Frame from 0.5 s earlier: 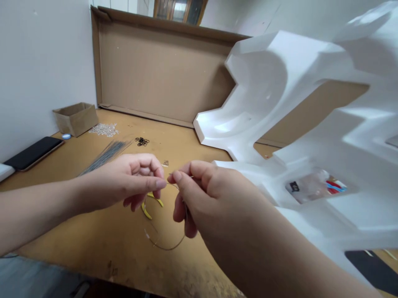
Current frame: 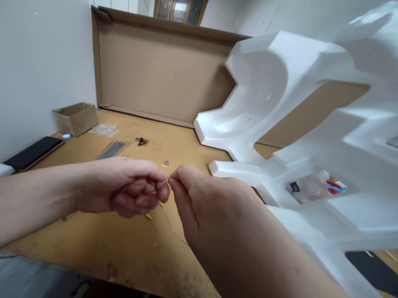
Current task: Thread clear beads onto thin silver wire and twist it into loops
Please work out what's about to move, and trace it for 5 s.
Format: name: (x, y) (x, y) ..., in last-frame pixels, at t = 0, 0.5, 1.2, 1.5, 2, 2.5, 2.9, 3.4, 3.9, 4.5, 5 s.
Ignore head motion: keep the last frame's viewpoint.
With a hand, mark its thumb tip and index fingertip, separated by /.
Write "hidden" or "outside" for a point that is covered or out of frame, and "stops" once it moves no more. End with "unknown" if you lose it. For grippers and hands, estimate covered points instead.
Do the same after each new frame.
silver wire hoop with clear beads: (181, 217) (179, 220) (190, 225) (187, 220) (190, 223) (193, 226) (202, 242) (201, 231) (209, 224) (210, 231) (206, 233)
left hand: (166, 175)/(155, 194) (172, 187)/(164, 204) (171, 191)/(167, 211) (173, 186)/(165, 206) (180, 185)/(162, 205) (181, 181)/(171, 197) (194, 180)/(179, 201) (190, 168)/(174, 189) (194, 164)/(182, 191) (194, 172)/(183, 192) (192, 173)/(178, 191)
right hand: (179, 183)/(180, 204) (178, 186)/(183, 208) (183, 186)/(182, 204) (184, 185)/(183, 203) (182, 206)/(181, 217) (187, 178)/(190, 195) (192, 180)/(202, 196) (196, 170)/(204, 202) (194, 167)/(197, 186) (195, 171)/(205, 190) (195, 165)/(200, 189)

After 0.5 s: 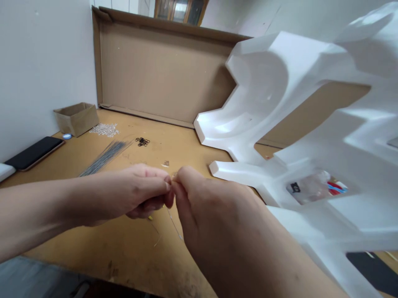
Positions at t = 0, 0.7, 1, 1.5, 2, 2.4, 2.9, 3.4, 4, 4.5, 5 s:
silver wire hoop with clear beads: (181, 220) (192, 225) (189, 221) (192, 223) (195, 226) (205, 242) (204, 231) (211, 224) (212, 232) (209, 234) (204, 233)
left hand: (174, 187)/(165, 204) (173, 191)/(169, 211) (174, 186)/(166, 207) (181, 186)/(164, 205) (183, 181)/(172, 197) (196, 181)/(181, 201) (192, 168)/(176, 189) (196, 164)/(184, 192) (196, 172)/(185, 192) (194, 173)/(180, 191) (189, 173)/(183, 189)
right hand: (179, 186)/(184, 208) (185, 186)/(183, 204) (185, 185)/(184, 203) (183, 206)/(182, 218) (188, 178)/(191, 195) (194, 180)/(204, 196) (198, 170)/(207, 202) (196, 167)/(199, 186) (197, 171)/(207, 190) (197, 166)/(202, 190) (193, 166)/(189, 191)

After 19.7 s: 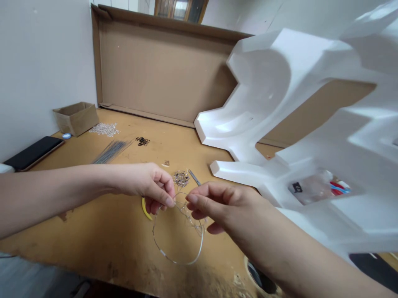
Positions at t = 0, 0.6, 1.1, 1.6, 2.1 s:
silver wire hoop with clear beads: (178, 229) (177, 227) (176, 230) (169, 233) (169, 245)
short thin silver wire: (180, 195) (180, 194) (181, 199) (176, 203) (173, 215)
left hand: (176, 207)/(171, 200) (175, 201)/(169, 199) (174, 204)/(169, 201) (166, 207)/(162, 203) (164, 217)/(156, 215)
right hand: (190, 194)/(190, 204) (188, 197)/(191, 208) (188, 200)/(190, 209) (192, 210)/(189, 210) (186, 219)/(184, 217)

